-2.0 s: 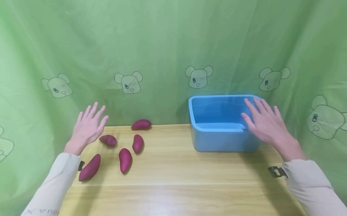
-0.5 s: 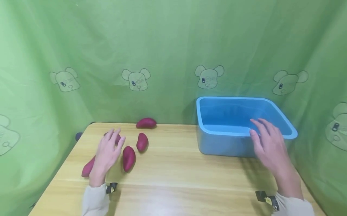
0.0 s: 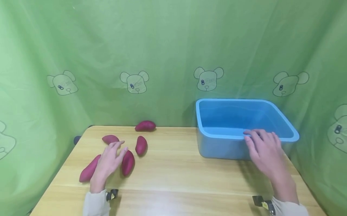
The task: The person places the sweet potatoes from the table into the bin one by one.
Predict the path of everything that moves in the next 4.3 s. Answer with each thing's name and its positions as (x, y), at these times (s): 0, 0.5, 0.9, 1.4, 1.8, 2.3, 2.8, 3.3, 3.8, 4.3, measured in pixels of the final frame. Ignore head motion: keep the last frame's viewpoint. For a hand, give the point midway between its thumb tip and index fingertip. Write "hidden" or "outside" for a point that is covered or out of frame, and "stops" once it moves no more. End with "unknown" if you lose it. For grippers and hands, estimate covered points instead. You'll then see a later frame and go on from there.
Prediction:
purple sweet potato: (128, 163) (128, 163) (128, 163) (129, 161) (129, 160) (129, 160) (127, 157) (126, 153) (126, 150) (125, 147)
left hand: (135, 143) (140, 148) (140, 152) (140, 154) (140, 155) (140, 155) (138, 152) (137, 149) (137, 145) (136, 142)

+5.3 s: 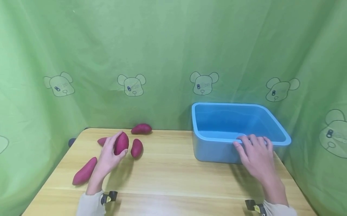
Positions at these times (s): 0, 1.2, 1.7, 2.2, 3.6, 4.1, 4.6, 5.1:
purple sweet potato: (121, 145) (125, 134) (129, 131) (132, 130) (140, 128) (144, 130) (146, 129) (148, 129)
left hand: (134, 140) (137, 130) (140, 127) (142, 126) (152, 125) (155, 126) (157, 125) (160, 126)

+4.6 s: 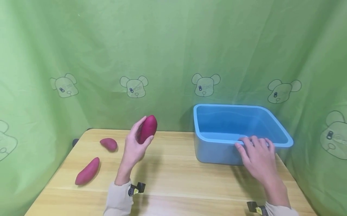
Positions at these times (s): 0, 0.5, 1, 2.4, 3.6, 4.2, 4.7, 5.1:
purple sweet potato: (148, 130) (151, 130) (154, 131) (170, 130) (184, 128) (194, 127) (201, 126) (206, 125)
left hand: (159, 126) (162, 126) (165, 128) (181, 128) (195, 126) (205, 125) (211, 124) (216, 124)

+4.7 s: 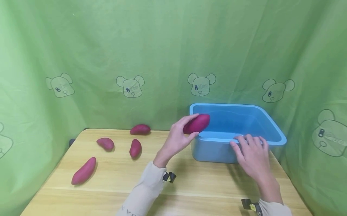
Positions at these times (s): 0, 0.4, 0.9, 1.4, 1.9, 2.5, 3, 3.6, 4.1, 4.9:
purple sweet potato: (197, 124) (201, 124) (207, 125) (210, 125) (212, 125) (213, 128) (214, 130) hidden hidden (208, 137)
left hand: (206, 123) (211, 122) (217, 124) (220, 125) (222, 124) (222, 125) (223, 127) (223, 129) (222, 130) (209, 127)

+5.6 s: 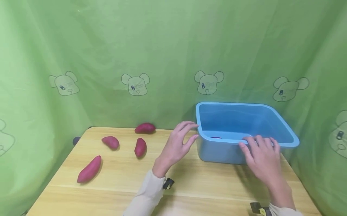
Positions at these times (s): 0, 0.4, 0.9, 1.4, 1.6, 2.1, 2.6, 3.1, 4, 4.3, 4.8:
left hand: (206, 131) (199, 132) (189, 130) (182, 129) (179, 129) (173, 130) (168, 131) (164, 133) (157, 137) (157, 137) (156, 139)

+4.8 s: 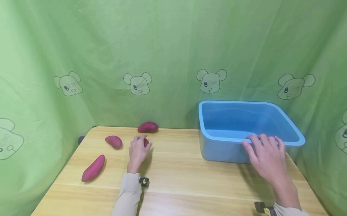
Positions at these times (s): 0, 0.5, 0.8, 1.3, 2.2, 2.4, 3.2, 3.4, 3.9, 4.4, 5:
purple sweet potato: (144, 146) (144, 146) (144, 146) (144, 145) (144, 142) (143, 141) (143, 135) (142, 134) (142, 131) (142, 128) (143, 127)
left hand: (158, 138) (156, 140) (156, 140) (155, 140) (154, 137) (154, 136) (153, 131) (153, 129) (153, 127) (154, 125) (155, 123)

